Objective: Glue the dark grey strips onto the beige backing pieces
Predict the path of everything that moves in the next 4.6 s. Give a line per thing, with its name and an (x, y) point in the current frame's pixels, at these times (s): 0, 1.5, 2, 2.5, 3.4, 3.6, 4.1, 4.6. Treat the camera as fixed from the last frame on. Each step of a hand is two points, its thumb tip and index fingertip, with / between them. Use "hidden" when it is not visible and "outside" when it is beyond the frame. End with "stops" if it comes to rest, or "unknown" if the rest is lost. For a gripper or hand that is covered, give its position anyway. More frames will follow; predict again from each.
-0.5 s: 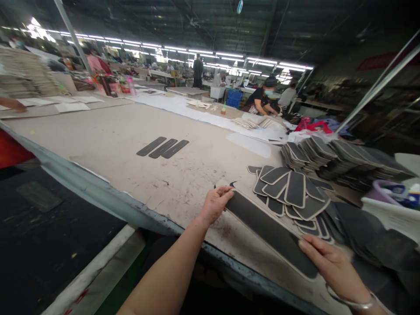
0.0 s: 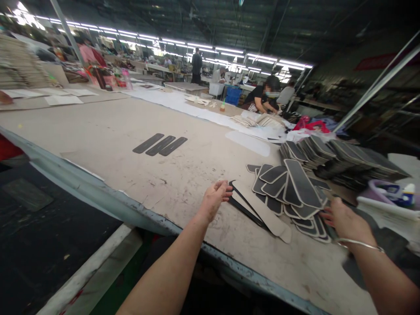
dark grey strip: (173, 146) (173, 146) (178, 144) (219, 161) (277, 249) (273, 249) (263, 251) (262, 251)
beige backing piece: (261, 210) (261, 210) (261, 210) (261, 210) (261, 210) (261, 210) (261, 210) (268, 255)
left hand: (227, 182)/(228, 183) (176, 163)/(175, 163) (166, 156)/(166, 157) (197, 175)/(198, 174) (235, 222)/(234, 223) (231, 227)/(225, 222) (225, 230)/(217, 220) (222, 229)/(216, 223)

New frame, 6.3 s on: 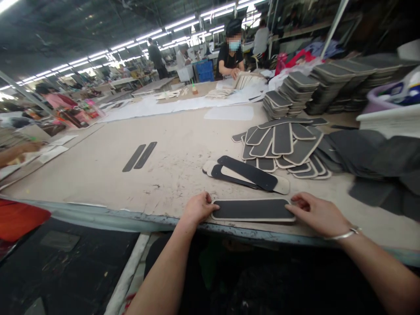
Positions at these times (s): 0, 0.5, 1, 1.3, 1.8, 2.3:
left hand: (217, 207)/(209, 204) (216, 206)/(209, 203) (211, 195)/(207, 191) (268, 243)/(257, 208) (226, 218)/(219, 199) (221, 214)/(220, 202)
right hand: (288, 206)/(292, 202) (242, 235)/(239, 206) (270, 232)/(272, 206) (270, 235)/(272, 207) (270, 232)/(272, 206) (278, 217)/(278, 193)

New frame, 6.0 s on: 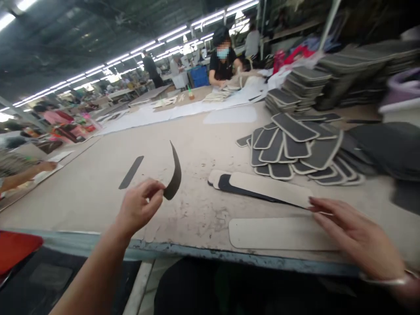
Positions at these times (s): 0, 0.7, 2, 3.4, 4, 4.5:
dark grey strip: (175, 173) (295, 228) (287, 235) (285, 234) (295, 236) (303, 237)
beige backing piece with black underside: (282, 234) (282, 234) (283, 236) (282, 236) (291, 237) (299, 237)
left hand: (161, 193)/(163, 192) (237, 221)/(236, 225) (235, 226)/(232, 223) (236, 226)/(232, 223) (270, 243)/(262, 211) unknown
right hand: (320, 219)/(312, 203) (357, 217)/(343, 221) (324, 227)/(336, 241) (328, 226)/(336, 239) (324, 227)/(340, 243) (285, 267)/(276, 225)

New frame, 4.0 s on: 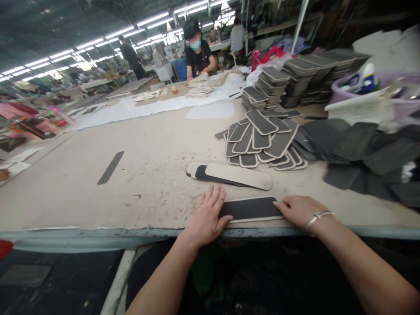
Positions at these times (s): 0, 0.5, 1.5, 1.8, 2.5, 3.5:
dark grey strip: (247, 209) (249, 208) (245, 211) (249, 221) hidden (260, 121)
beige backing piece with black underside: (247, 211) (249, 209) (246, 212) (249, 223) hidden (260, 123)
beige backing piece: (239, 176) (239, 176) (239, 176) (239, 176) (239, 176) (247, 203)
right hand: (274, 202)/(285, 214) (240, 233)/(236, 203) (265, 216)/(263, 193) (264, 224)/(263, 214) unknown

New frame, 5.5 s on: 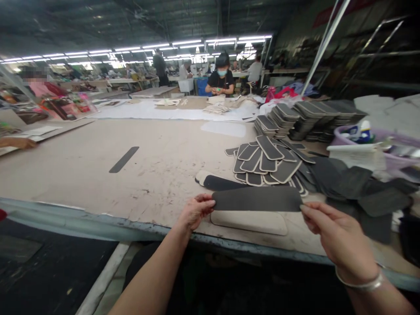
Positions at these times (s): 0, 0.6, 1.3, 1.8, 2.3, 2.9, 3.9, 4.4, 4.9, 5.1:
dark grey strip: (257, 199) (248, 218) stops
left hand: (216, 202)/(212, 198) (217, 212)/(213, 207) (214, 213)/(212, 208) (214, 213)/(212, 209) (214, 212)/(212, 209) (214, 214)/(212, 207) (214, 214)/(212, 210) (214, 214)/(216, 211) stops
right hand: (302, 207)/(300, 210) (288, 227)/(289, 237) (284, 228)/(286, 236) (287, 228)/(287, 235) (287, 228)/(287, 234) (285, 228)/(286, 228) (286, 226)/(286, 224) (285, 226)/(273, 220) (237, 232)/(239, 207) (212, 240)/(215, 212)

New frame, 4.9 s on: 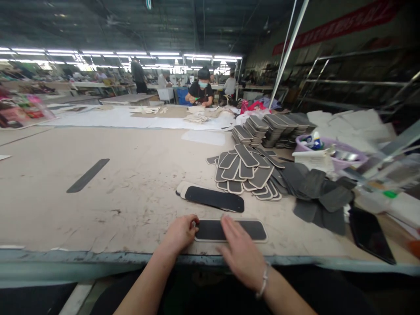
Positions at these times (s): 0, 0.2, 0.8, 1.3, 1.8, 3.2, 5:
beige backing piece: (231, 231) (233, 231) (227, 229) (232, 230) (232, 232) (248, 155) (248, 155)
dark grey strip: (231, 230) (233, 230) (227, 229) (232, 229) (232, 231) (248, 154) (248, 154)
beige backing piece with black underside: (215, 199) (215, 199) (215, 199) (215, 199) (215, 199) (216, 199) (238, 235)
left hand: (196, 229)/(199, 224) (195, 226)/(200, 223) (187, 215)/(189, 211) (222, 244)/(217, 218) (215, 242)/(211, 215) (212, 217)/(211, 211) (223, 216)/(222, 214)
right hand: (221, 246)/(222, 219) (196, 260)/(198, 227) (245, 245)/(248, 220) (246, 246)/(248, 221) (253, 237)/(253, 213) (238, 214)/(233, 197) (359, 215)/(363, 218)

